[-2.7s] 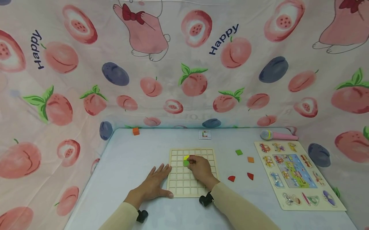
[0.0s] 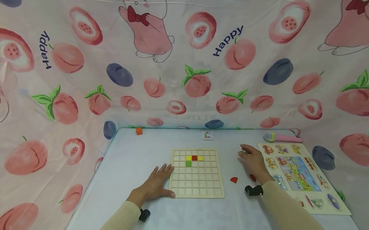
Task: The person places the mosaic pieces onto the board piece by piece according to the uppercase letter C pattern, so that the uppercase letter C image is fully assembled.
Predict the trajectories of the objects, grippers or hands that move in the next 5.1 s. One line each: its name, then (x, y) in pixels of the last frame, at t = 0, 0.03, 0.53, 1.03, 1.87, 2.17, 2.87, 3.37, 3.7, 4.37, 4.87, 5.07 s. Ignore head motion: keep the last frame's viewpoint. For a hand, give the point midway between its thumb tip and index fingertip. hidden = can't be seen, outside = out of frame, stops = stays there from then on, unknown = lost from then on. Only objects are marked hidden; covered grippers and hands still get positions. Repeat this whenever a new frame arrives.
green square mosaic piece: hidden hidden (241, 153) (240, 155) (236, 156) (234, 154) (233, 149) (226, 149) (220, 151) (207, 154) (197, 158) (194, 161)
right hand: (241, 149) (241, 149) (242, 152) (241, 154) (239, 155) (237, 153) (236, 149) (229, 149) (223, 151) (210, 154) (199, 159) (196, 161)

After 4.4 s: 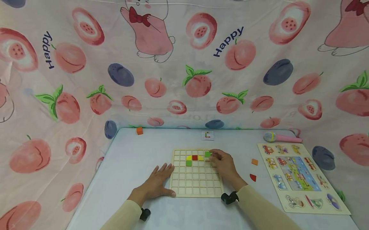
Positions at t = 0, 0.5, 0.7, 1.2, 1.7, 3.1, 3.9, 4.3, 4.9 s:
green square mosaic piece: (208, 154) (197, 158) (194, 161) (191, 164) (190, 167) stops
right hand: (210, 154) (200, 159) (196, 161) (194, 164) (192, 166) (192, 170) (191, 168) (192, 166) (202, 161)

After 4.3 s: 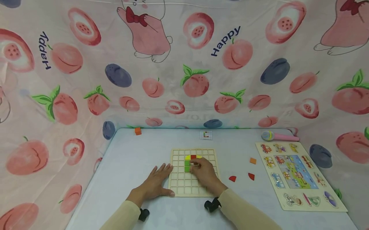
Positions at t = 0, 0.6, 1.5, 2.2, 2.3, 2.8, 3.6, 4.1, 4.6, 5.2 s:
red quarter-circle mosaic piece: (232, 178) (232, 178) hidden (230, 175) (229, 174) (226, 170) (225, 171) (226, 167) (221, 162) (203, 163)
right hand: (191, 165) (200, 160) (231, 172) (230, 176) (229, 174) (228, 171) (228, 171) (228, 168) (223, 162) (205, 163)

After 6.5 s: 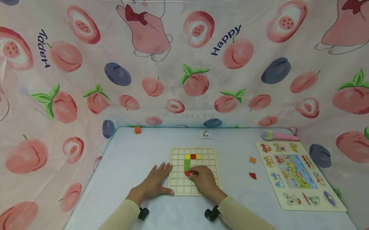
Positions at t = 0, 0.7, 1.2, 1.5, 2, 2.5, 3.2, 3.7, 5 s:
orange square mosaic piece: (253, 160) (253, 160) (253, 160) (253, 160) (253, 160) (253, 160) (253, 160) (252, 159) (242, 155)
right hand: (189, 174) (189, 174) (191, 169) (199, 162) (221, 153) (246, 150) (253, 157) (253, 160) (242, 154)

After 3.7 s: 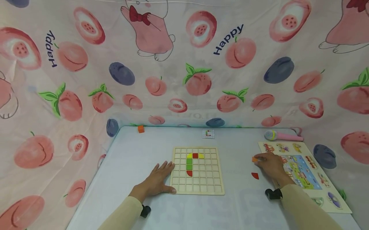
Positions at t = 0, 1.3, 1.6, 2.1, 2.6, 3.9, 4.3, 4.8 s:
orange square mosaic piece: (255, 159) (244, 155) (241, 152) (235, 152) (228, 154) (200, 167) (196, 172) (196, 174)
right hand: (256, 160) (245, 154) (243, 151) (237, 152) (231, 155) (202, 167) (198, 173) (198, 174)

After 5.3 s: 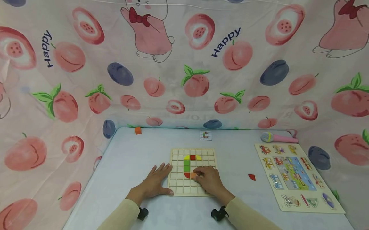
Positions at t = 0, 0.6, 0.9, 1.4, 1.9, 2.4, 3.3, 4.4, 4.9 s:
red quarter-circle mosaic piece: (252, 177) (252, 177) (252, 177) (251, 176) (251, 175) (247, 173) (241, 172) (227, 165) (214, 164)
right hand: (195, 175) (198, 170) (208, 165) (233, 166) (249, 172) (245, 172) (242, 173) (228, 165) (214, 165)

